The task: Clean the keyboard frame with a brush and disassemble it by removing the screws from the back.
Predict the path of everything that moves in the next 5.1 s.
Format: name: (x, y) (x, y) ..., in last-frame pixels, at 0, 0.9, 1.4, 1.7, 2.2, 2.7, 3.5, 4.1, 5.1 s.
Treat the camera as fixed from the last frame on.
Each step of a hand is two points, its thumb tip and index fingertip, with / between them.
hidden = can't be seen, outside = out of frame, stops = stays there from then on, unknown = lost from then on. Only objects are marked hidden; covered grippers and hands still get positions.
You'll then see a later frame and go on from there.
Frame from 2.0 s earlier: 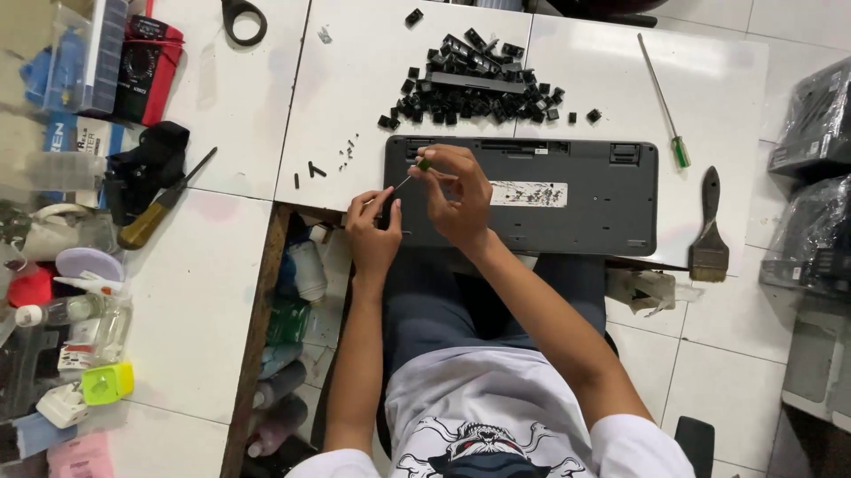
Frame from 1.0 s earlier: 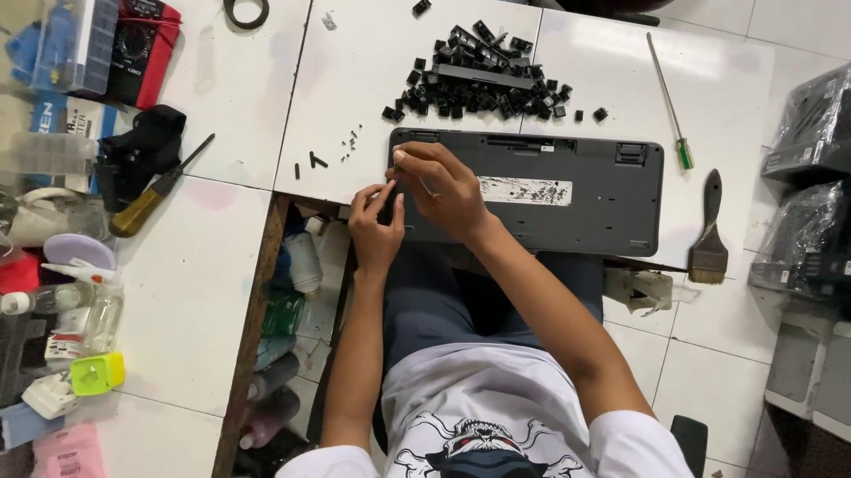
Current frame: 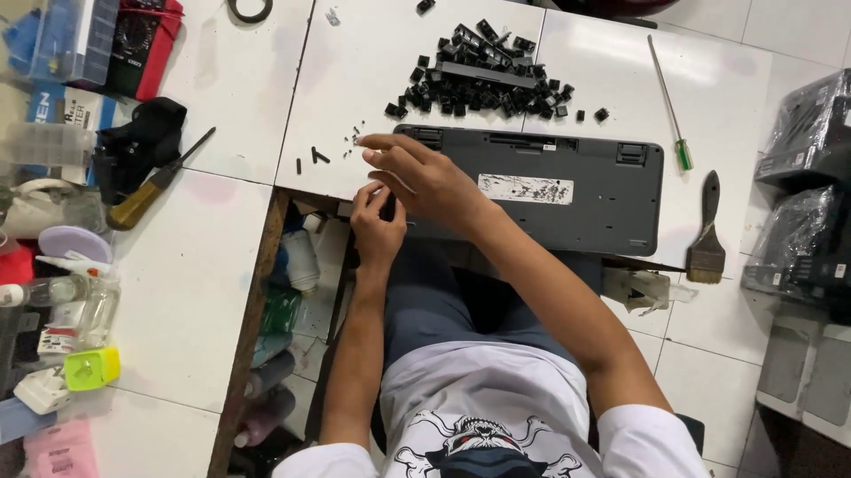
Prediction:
small green-handled screwdriver: hidden hidden hidden hidden (410, 151) (526, 213) (562, 243) (583, 260) (590, 195)
tiny screw: hidden hidden hidden hidden hidden (339, 148) (493, 280) (526, 217) hidden
left hand: (397, 197)/(393, 179) (400, 195)/(397, 177) (396, 199)/(398, 177) (396, 201)/(405, 186) (385, 186)/(381, 174) (345, 155)/(339, 154) (487, 273)/(490, 278) (491, 276)/(493, 266) (505, 244)/(508, 221)
right hand: (371, 173)/(374, 168) (360, 162)/(369, 161) (362, 165)/(370, 160) (353, 163)/(360, 162) (413, 148)/(424, 135) (535, 210)/(563, 200) (507, 283)/(503, 279) (529, 223)/(528, 215) (588, 186)/(595, 145)

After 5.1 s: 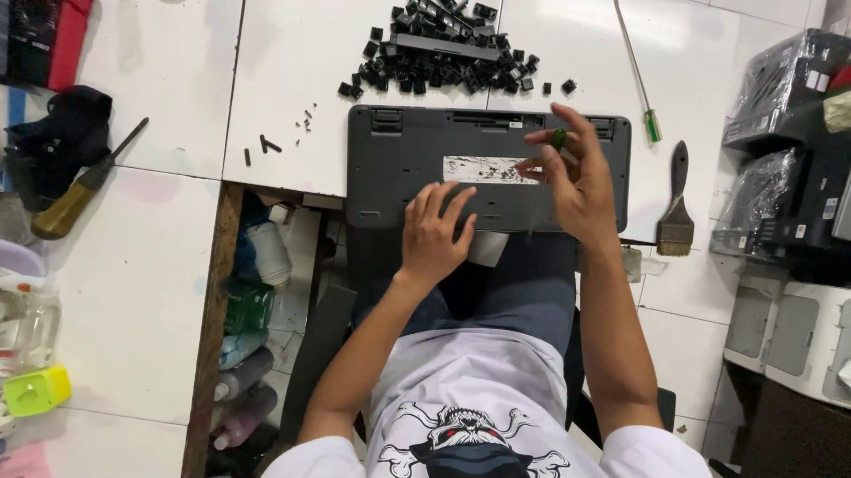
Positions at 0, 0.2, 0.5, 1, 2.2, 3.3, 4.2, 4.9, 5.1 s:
small green-handled screwdriver: (551, 159) (572, 145) (556, 141) (548, 143) (507, 161) (512, 147) stops
left hand: (471, 216)/(472, 192) (488, 200)/(482, 171) (488, 201)/(480, 170) (488, 202)/(481, 173) (497, 237)/(478, 168) (492, 228)/(496, 231) (511, 232)/(521, 225) (447, 229)/(459, 227) (446, 227)/(458, 225)
right hand: (548, 150)/(553, 106) (585, 137)/(597, 112) (572, 132)/(590, 109) (564, 133)/(578, 111) (500, 165)/(510, 151) (516, 143)/(530, 131) (502, 141)/(524, 138) stops

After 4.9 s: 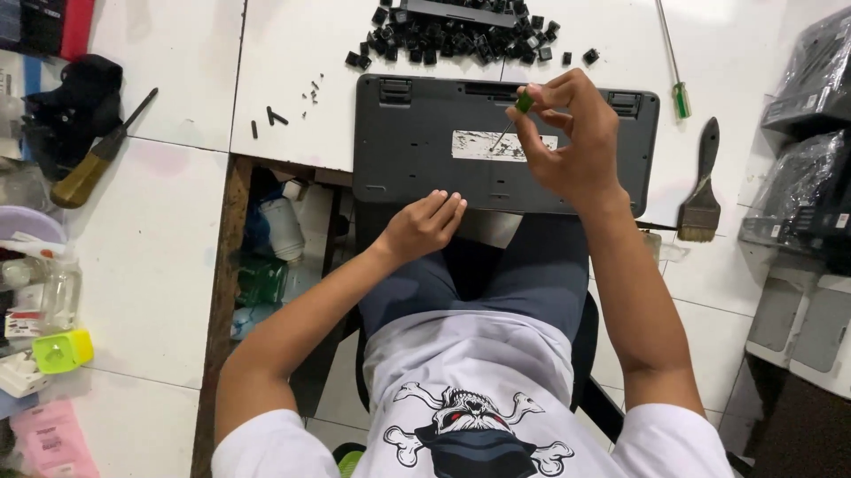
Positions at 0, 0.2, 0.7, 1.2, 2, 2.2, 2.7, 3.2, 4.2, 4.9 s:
small green-handled screwdriver: (515, 116) (515, 116) (512, 123) (529, 119) (598, 216) (535, 245) (534, 263) (575, 169) (606, 143) (628, 121)
tiny screw: hidden hidden hidden hidden (330, 123) (462, 213) (495, 238) (550, 156) hidden hidden
left hand: (453, 206)/(465, 203) (452, 203)/(464, 201) (459, 202)/(457, 206) (425, 181)/(421, 170) (330, 123)/(329, 123) (463, 218)/(461, 212) (493, 240)/(493, 232) (508, 215)/(512, 183) (536, 188)/(534, 151) (540, 185)/(539, 146)
right hand: (511, 112)/(535, 101) (511, 113)/(537, 105) (512, 120)/(531, 110) (533, 109)/(558, 88) (612, 199)/(637, 176) (510, 243)/(512, 222) (500, 239)/(497, 235) (552, 162)/(555, 155) (594, 151)/(596, 122) (636, 115)/(646, 102)

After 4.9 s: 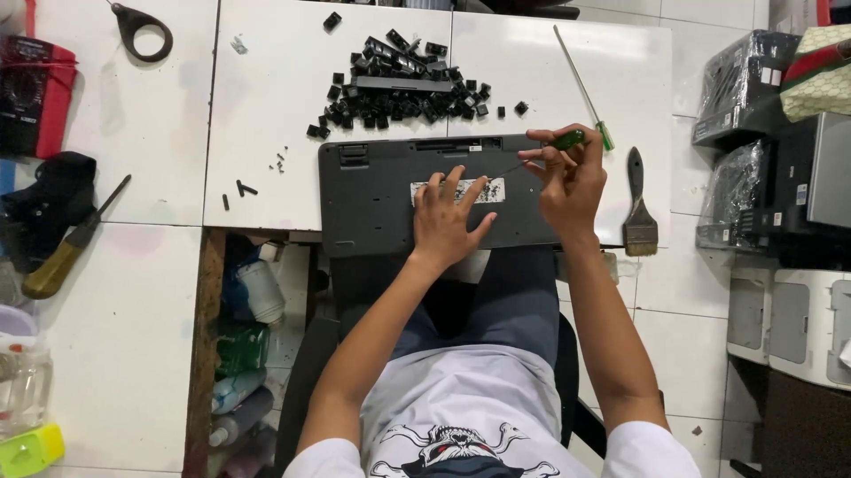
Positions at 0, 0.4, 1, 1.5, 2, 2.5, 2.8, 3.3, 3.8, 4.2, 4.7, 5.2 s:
small green-handled screwdriver: (545, 151) (540, 152) (508, 147) (514, 146) (513, 152) (511, 141) (518, 137) (517, 145) (595, 178) (564, 239) (570, 242) (490, 250)
tiny screw: hidden hidden hidden hidden hidden hidden hidden hidden hidden hidden (269, 162) (451, 233)
left hand: (491, 215)/(484, 180) (491, 213)/(485, 179) (491, 210)/(485, 177) (490, 210)/(484, 176) (490, 210)/(483, 176) (492, 209)/(485, 175) (492, 205)/(486, 172) (493, 208)/(486, 176) (314, 170)/(307, 153) (273, 167)/(270, 159) (268, 164)/(265, 165) (456, 239)/(453, 225)
right hand: (551, 145)/(556, 135) (540, 147)/(547, 135) (505, 149)/(513, 130) (510, 142)/(525, 139) (507, 147)/(528, 148) (505, 140)/(525, 142) (509, 131)/(532, 137) (510, 136)/(535, 146) (588, 165)/(614, 157) (564, 210)/(581, 194) (565, 220)/(577, 199) (464, 248)/(462, 230)

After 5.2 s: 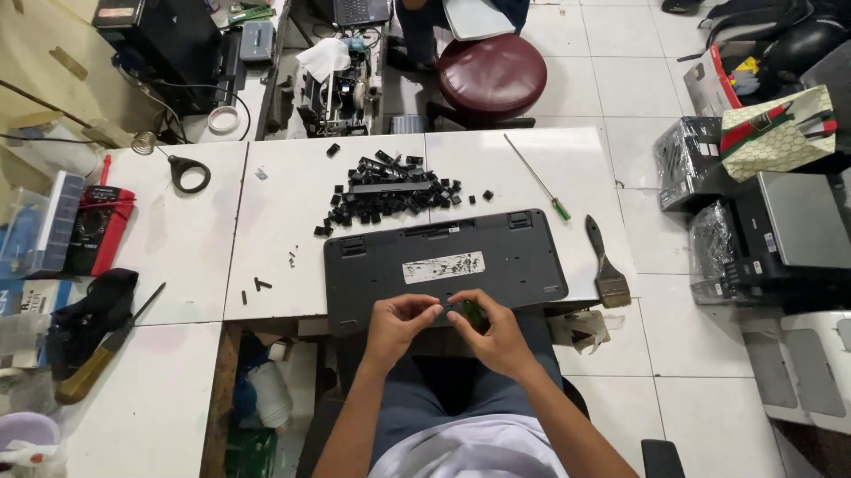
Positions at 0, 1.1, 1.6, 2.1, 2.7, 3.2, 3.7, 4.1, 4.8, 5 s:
small green-handled screwdriver: (475, 316) (484, 340) (526, 297) (521, 298) (522, 301) (520, 320) (520, 315) (522, 311) (563, 269) (556, 268)
tiny screw: (440, 305) (460, 335) (500, 293) (498, 296) (497, 294) hidden hidden hidden hidden hidden
left hand: (445, 310)/(441, 299) (464, 334)/(465, 323) (455, 325)/(455, 316) (467, 312)/(457, 286) (483, 281)/(465, 252) (483, 282)/(467, 251) (484, 282)/(468, 251) (495, 285)/(468, 249) stops
right hand: (452, 317)/(449, 301) (460, 339)/(459, 333) (502, 295)/(501, 289) (503, 298)/(501, 291) (505, 298)/(500, 291) (498, 308)/(501, 292) (506, 310)/(497, 291) (505, 307)/(499, 292) (570, 268)/(574, 259) (561, 266)/(567, 257)

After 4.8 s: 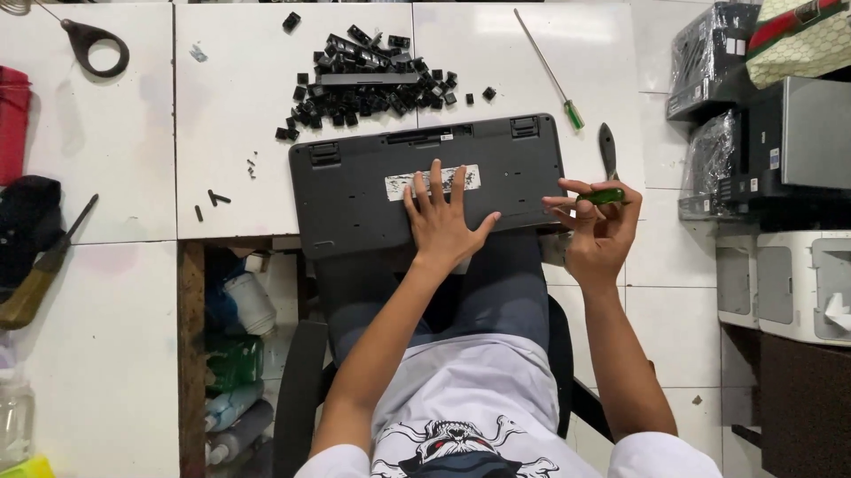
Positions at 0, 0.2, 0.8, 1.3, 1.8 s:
small green-handled screwdriver: (580, 202) (572, 200) (566, 200) (546, 199) (546, 201)
right hand: (589, 201)/(595, 190) (578, 198)/(586, 187) (571, 198)/(579, 185) (549, 199)/(556, 179) (551, 202)/(555, 179)

